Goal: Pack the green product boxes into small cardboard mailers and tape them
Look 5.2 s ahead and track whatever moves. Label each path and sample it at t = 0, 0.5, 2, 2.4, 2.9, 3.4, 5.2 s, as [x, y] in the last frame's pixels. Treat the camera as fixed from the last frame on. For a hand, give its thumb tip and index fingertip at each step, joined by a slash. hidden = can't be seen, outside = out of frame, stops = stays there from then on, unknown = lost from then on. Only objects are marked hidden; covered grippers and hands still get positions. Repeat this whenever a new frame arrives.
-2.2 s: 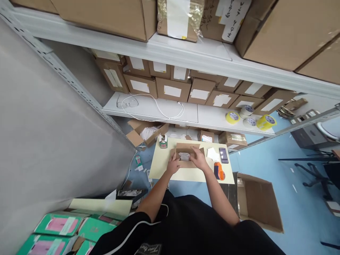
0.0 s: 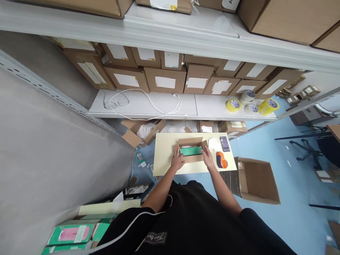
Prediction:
small brown cardboard mailer: [191, 150] [195, 159] outside outside outside outside [197, 157]
green product box: [191, 151] [196, 163] outside outside outside outside [189, 157]
white packing paper: hidden hidden outside outside outside outside [196, 155]
left hand: [185, 162]/[184, 155] [186, 169]/[187, 169] outside outside outside outside [184, 161]/[178, 153]
right hand: [202, 150]/[204, 145] [208, 160]/[207, 151] outside outside outside outside [212, 167]/[214, 158]

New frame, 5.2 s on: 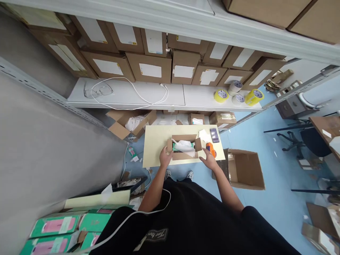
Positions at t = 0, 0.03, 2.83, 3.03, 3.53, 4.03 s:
orange and blue tape dispenser: [211, 149] [211, 149] [205, 143] [193, 141] [191, 146] [189, 146]
left hand: [173, 152]/[167, 145] [174, 152]/[169, 144] [180, 158]/[178, 145] [179, 156]/[178, 143] [176, 151]/[179, 141] [186, 140]/[186, 141]
right hand: [200, 157]/[202, 148] [200, 156]/[202, 147] [205, 147]/[204, 146] [195, 145]/[195, 144] [190, 149]/[190, 145] [189, 149]/[189, 144]

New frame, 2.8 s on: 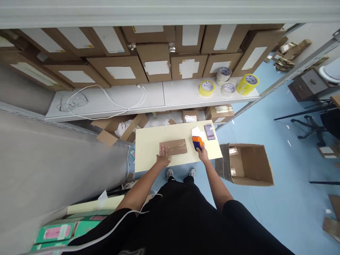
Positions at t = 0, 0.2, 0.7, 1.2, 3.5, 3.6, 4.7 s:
orange and blue tape dispenser: [198, 143] [182, 143] [178, 148] [176, 149] [178, 146] [178, 147] [192, 145]
left hand: [170, 161]/[168, 148] [169, 159]/[167, 146] [165, 155]/[168, 144] [171, 144]/[172, 145] unknown
right hand: [196, 147]/[196, 146] [182, 148]/[183, 146] [177, 152]/[179, 147] [175, 153]/[178, 147] [175, 147]/[183, 144] [176, 147]/[184, 144] [189, 144]/[196, 147]

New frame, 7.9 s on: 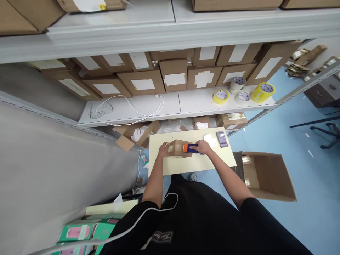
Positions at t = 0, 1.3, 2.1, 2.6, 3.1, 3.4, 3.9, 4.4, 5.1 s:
small brown cardboard mailer: [180, 148] [183, 147] [182, 146] [186, 142] [187, 145] stops
orange and blue tape dispenser: [190, 148] [199, 151] [209, 153] stops
left hand: [169, 140]/[168, 141] [181, 142]/[176, 140] [182, 142]/[176, 138] [188, 153]/[181, 142] [190, 155]/[188, 146] [189, 157]/[187, 147] [189, 159]/[187, 147] [188, 160]/[187, 146] [202, 136]/[201, 136]
right hand: [190, 147]/[197, 149] [198, 151]/[201, 151] [191, 144]/[190, 141] [193, 156]/[193, 148] [210, 142]/[213, 139] [210, 142]/[214, 140] [212, 144]/[215, 141] [213, 144]/[211, 143] [208, 139]/[209, 140]

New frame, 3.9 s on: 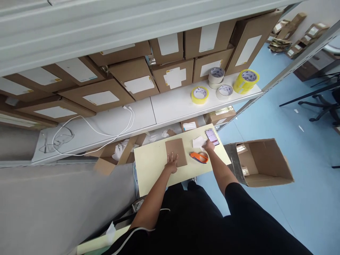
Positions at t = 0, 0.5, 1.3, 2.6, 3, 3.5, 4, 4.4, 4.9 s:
white shipping label: [198, 142] [198, 143] [190, 145] [174, 155] [169, 149] [177, 148] [178, 151] [179, 151] [191, 165]
strip of white labels: [200, 143] [201, 144] [197, 144] [191, 146] [190, 144] [201, 144] stops
left hand: [180, 169]/[177, 155] [179, 170]/[177, 154] [188, 144]/[188, 143] [166, 154]/[162, 160] [171, 156]/[169, 157] [182, 160]/[180, 155] [184, 161]/[181, 157] [184, 162]/[181, 157] [193, 165]/[191, 162]
right hand: [203, 146]/[206, 142] [203, 146]/[202, 145] [197, 145]/[198, 145] [192, 149]/[193, 149] [196, 148]/[197, 146] [191, 162]/[189, 159] [191, 163]/[190, 162] [191, 163]/[190, 163] [191, 166]/[190, 165]

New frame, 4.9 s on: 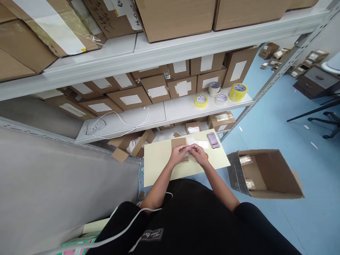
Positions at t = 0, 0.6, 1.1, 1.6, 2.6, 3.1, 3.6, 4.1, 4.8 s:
white shipping label: [189, 148] [189, 143] [193, 144] [178, 147] [117, 159] [158, 147] [176, 150] [183, 152] [184, 153]
white label backing paper: hidden hidden [171, 141] [149, 156] hidden hidden hidden hidden hidden
left hand: [190, 149]/[189, 148] [190, 149]/[191, 150] [164, 142]/[165, 144] [146, 156]/[148, 159] [115, 164]/[118, 166] [157, 159]/[156, 153] [174, 154]/[172, 155] [181, 158]/[179, 157] [182, 162]/[181, 157]
right hand: [188, 148]/[188, 150] [188, 149]/[190, 150] [200, 145]/[203, 149] [177, 149]/[181, 149] [123, 153]/[129, 155] [156, 150]/[161, 154] [177, 154]/[180, 154] [185, 156]/[187, 151] [187, 157]/[192, 154]

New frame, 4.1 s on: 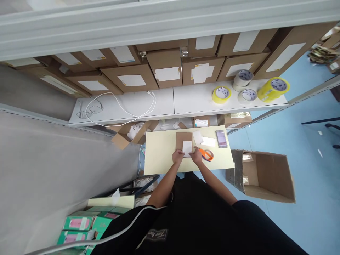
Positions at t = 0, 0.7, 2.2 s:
left hand: [184, 154]/[182, 153] [185, 159]/[184, 153] [180, 151]/[175, 138]
right hand: [189, 153]/[192, 148] [191, 154]/[196, 151] [184, 156]/[184, 151]

